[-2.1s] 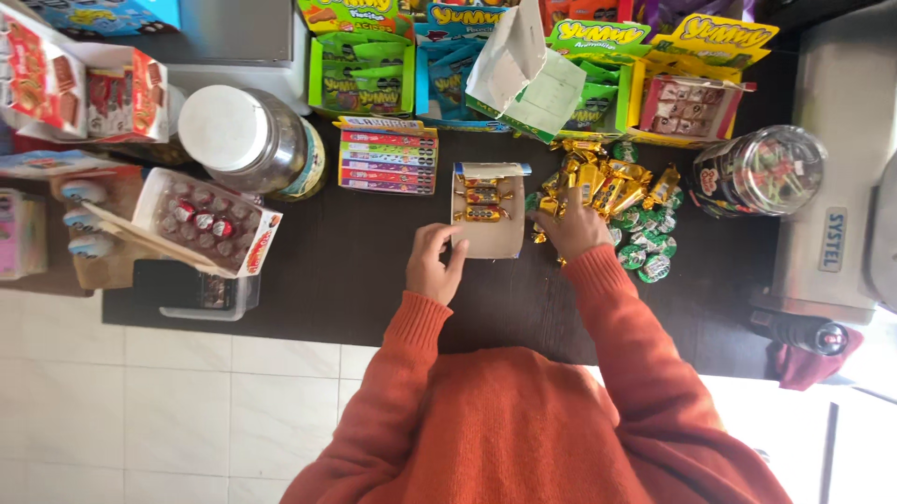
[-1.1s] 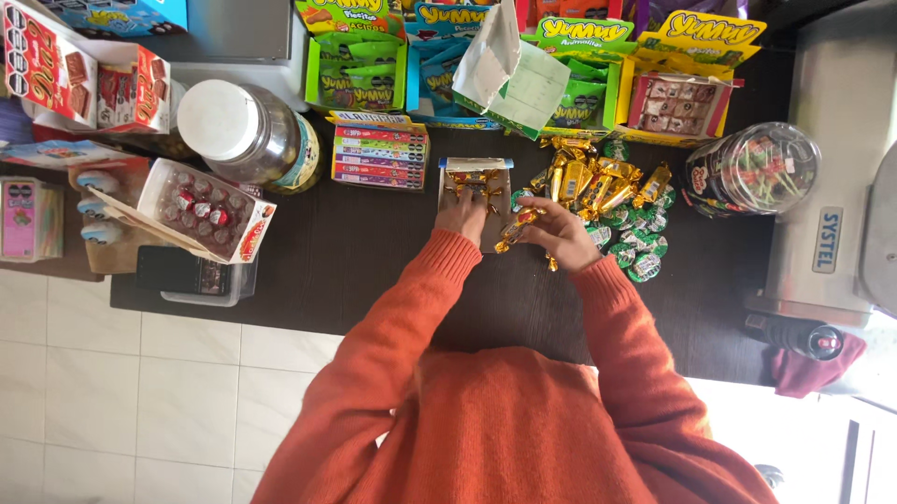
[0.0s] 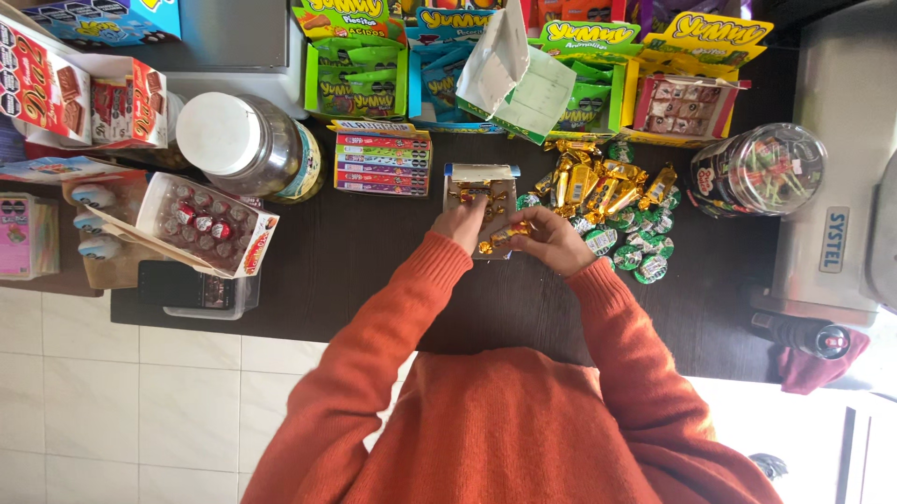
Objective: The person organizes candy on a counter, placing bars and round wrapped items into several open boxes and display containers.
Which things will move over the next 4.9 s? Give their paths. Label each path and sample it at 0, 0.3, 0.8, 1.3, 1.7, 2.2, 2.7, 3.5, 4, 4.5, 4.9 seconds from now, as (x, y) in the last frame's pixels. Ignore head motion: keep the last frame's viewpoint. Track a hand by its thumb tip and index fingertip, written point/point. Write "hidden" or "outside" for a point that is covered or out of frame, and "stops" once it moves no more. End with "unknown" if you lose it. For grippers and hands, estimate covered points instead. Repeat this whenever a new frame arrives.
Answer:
gold-wrapped candy bar: (506, 235) (483, 215) (478, 221) (480, 228) stops
gold-wrapped candy bar: hidden hidden (563, 237) (563, 244) (564, 250) (566, 247) (574, 244) (475, 248) stops
left hand: (471, 223)/(479, 211) (453, 223)/(447, 206) (452, 234)/(449, 208) (455, 235)/(448, 211) (498, 243)/(495, 240) (507, 250)/(505, 248) (470, 244)/(478, 238) (454, 243)/(439, 224) (453, 244)/(443, 224) (497, 247)/(496, 235) (567, 213)/(551, 166)
right hand: (508, 242)/(509, 217) (484, 226)/(499, 198) (470, 244)/(463, 224) (469, 231)/(483, 231) (556, 247)/(569, 245) (561, 264)/(564, 236) (561, 251)/(569, 236) (478, 258)/(471, 243) (481, 247)/(472, 234) (559, 183)/(603, 161) (566, 192)/(585, 170)

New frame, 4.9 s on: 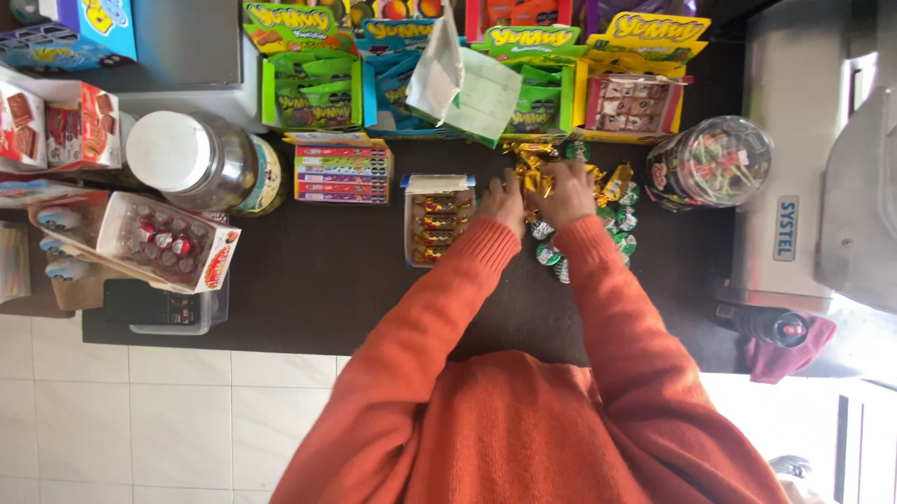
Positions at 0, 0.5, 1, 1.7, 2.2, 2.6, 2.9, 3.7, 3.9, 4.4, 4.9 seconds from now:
gold-wrapped candy bar: (527, 182) (512, 187) (441, 229) (449, 196) stops
gold-wrapped candy bar: hidden (549, 184) (530, 216) (460, 245) (464, 241) (432, 231) (435, 214) (445, 207) stops
gold-wrapped candy bar: hidden hidden hidden hidden hidden hidden hidden hidden hidden (527, 203) (473, 239)
left hand: (526, 214)/(508, 170) (516, 211)/(506, 171) (466, 249)/(451, 203) (447, 199)/(440, 200) (433, 203)/(438, 202) (434, 240)/(426, 214) (414, 234)/(410, 219) (469, 256)/(461, 252) (511, 271)/(496, 258) (541, 229)/(518, 194) (480, 252)/(464, 227)
right hand: (526, 194)/(544, 172) (535, 197)/(550, 174) (523, 221)/(519, 200) (465, 256)/(465, 232) (458, 255)/(460, 229) (445, 244)/(438, 214) (445, 221)/(437, 205) (539, 198)/(568, 190) (532, 201)/(572, 179) (524, 221)/(533, 199) (486, 256)/(486, 217)

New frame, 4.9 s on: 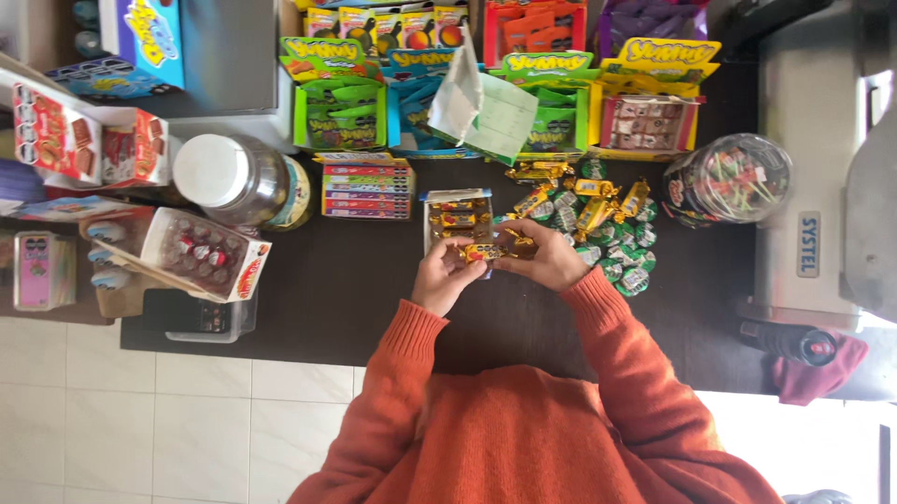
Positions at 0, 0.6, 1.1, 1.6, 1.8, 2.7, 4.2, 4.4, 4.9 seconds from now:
gold-wrapped candy bar: (481, 252) (456, 225) stops
gold-wrapped candy bar: (516, 241) (499, 241) (487, 241) (454, 252) (453, 247) (459, 245) (457, 255) stops
left hand: (487, 264)/(472, 241) (442, 269)/(435, 259) (457, 271)/(446, 252) (452, 263)/(447, 242) (455, 264)/(443, 245) (447, 277)/(439, 271) (435, 258)/(436, 253) (435, 258)/(435, 253) (435, 271)/(435, 244)
right hand: (493, 269)/(493, 232) (464, 242)/(464, 231) (488, 223)/(475, 223) (463, 255)/(467, 230) (455, 261)/(467, 223) (463, 255)/(449, 255) (462, 262)/(472, 254) (457, 265)/(454, 242) (469, 270)/(462, 264)

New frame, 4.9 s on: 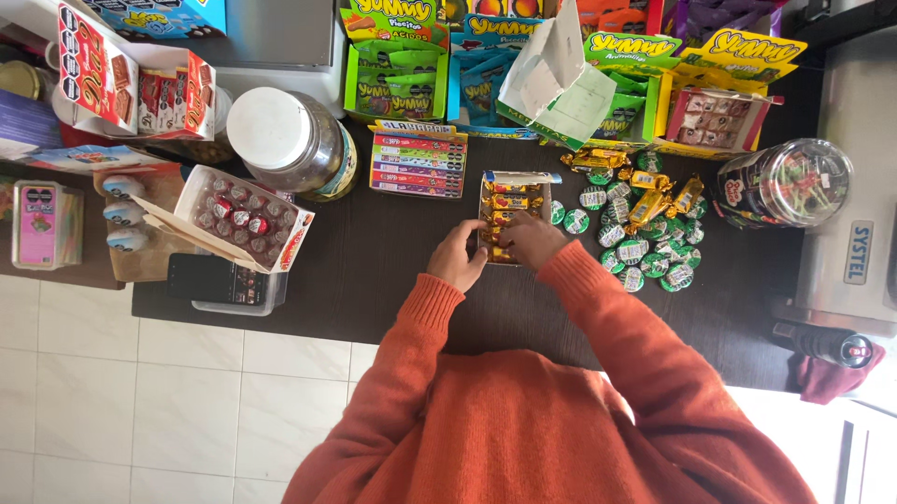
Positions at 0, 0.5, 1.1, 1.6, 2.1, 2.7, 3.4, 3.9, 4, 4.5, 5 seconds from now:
gold-wrapped candy bar: (646, 207) (643, 206) (640, 204) (637, 208) (557, 222) (513, 208) (486, 228) (498, 229) (495, 221) (500, 207) (510, 204)
gold-wrapped candy bar: (659, 207) hidden hidden (655, 204) (589, 232) (551, 224) (513, 203) (511, 193) stops
left hand: (484, 251)/(485, 224) (493, 244)/(489, 231) (585, 257)/(580, 254) (622, 255)/(616, 236) (568, 238)/(547, 225) (510, 219)/(502, 203) (503, 236)/(487, 217) (509, 241)/(499, 221) (513, 230)/(498, 212) (497, 222)/(488, 214) (482, 225)/(486, 211)
right hand: (508, 252)/(500, 246) (587, 212)/(594, 200) (610, 213)/(651, 200) (610, 224)/(632, 213) (554, 261)/(568, 226) (530, 230)/(545, 216) (516, 205)/(513, 190) (524, 196)/(518, 195) (530, 206)/(523, 199) (520, 208)/(524, 197) (587, 183)/(596, 151)

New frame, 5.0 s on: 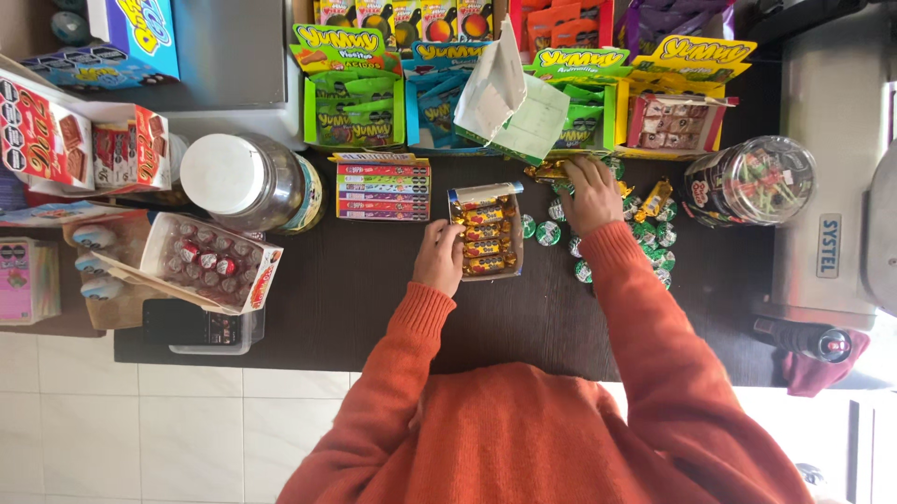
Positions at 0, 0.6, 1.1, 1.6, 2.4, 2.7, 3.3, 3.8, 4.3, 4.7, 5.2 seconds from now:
gold-wrapped candy bar: (552, 172) (554, 174) (540, 227) (491, 241) (492, 234) stops
gold-wrapped candy bar: hidden hidden (561, 233) (553, 237) (541, 242) (512, 234) (484, 244) (494, 252) stops
gold-wrapped candy bar: (613, 191) (613, 191) (613, 191) (613, 191) (613, 191) (613, 191) (613, 191) (613, 191) (600, 195) (624, 194) (529, 260)
left hand: (459, 242)/(461, 228) (465, 249)/(458, 231) (523, 253)/(510, 238) (491, 254)/(486, 230) (485, 243)/(497, 228) (476, 255)/(473, 243) (466, 256)/(461, 242) (479, 263)/(474, 253) (473, 267)/(473, 257) stops
right hand: (561, 191)/(565, 160) (554, 185)/(562, 164) (556, 234)/(547, 218) (544, 245)/(540, 228) (536, 259)/(540, 230) (515, 251)/(514, 220) (495, 242)/(500, 235) (501, 243)/(503, 236) (609, 201)/(602, 178) (610, 208)/(618, 179) (533, 273)/(533, 244)

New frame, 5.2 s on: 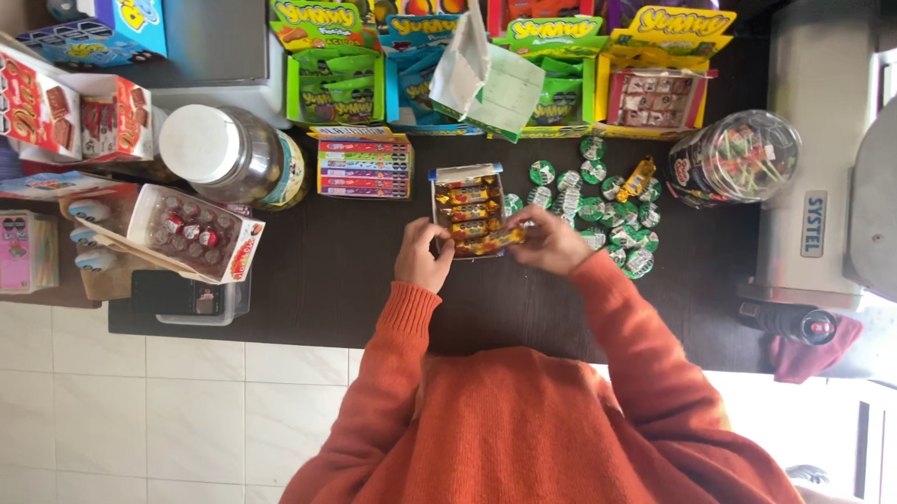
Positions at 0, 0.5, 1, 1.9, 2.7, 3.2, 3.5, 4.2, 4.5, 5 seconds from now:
small cardboard candy box with blue flap: (469, 213) (469, 213) (466, 214) (463, 201) (440, 180) stops
gold-wrapped candy bar: (502, 239) (467, 248) (469, 247) hidden hidden hidden hidden hidden hidden hidden
gold-wrapped candy bar: (638, 179) (638, 179) (638, 179) (625, 166) (494, 202) (441, 156) (427, 150) (429, 149) stops
left hand: (453, 242)/(446, 240) (450, 244)/(449, 237) (441, 228)/(441, 197) (427, 225)/(432, 205) (405, 205)/(405, 189) (418, 210)/(415, 198) (438, 231)/(421, 214) (434, 236)/(423, 219) (429, 236)/(419, 219) (456, 242)/(449, 230)
right hand: (507, 253)/(507, 224) (474, 246)/(479, 244) (529, 217)/(523, 201) (622, 178)/(638, 152) (493, 225)/(495, 194) (445, 168)/(448, 148) (432, 157)/(441, 133) (437, 155)/(436, 153) (446, 169)/(450, 165) (524, 111)/(545, 113)

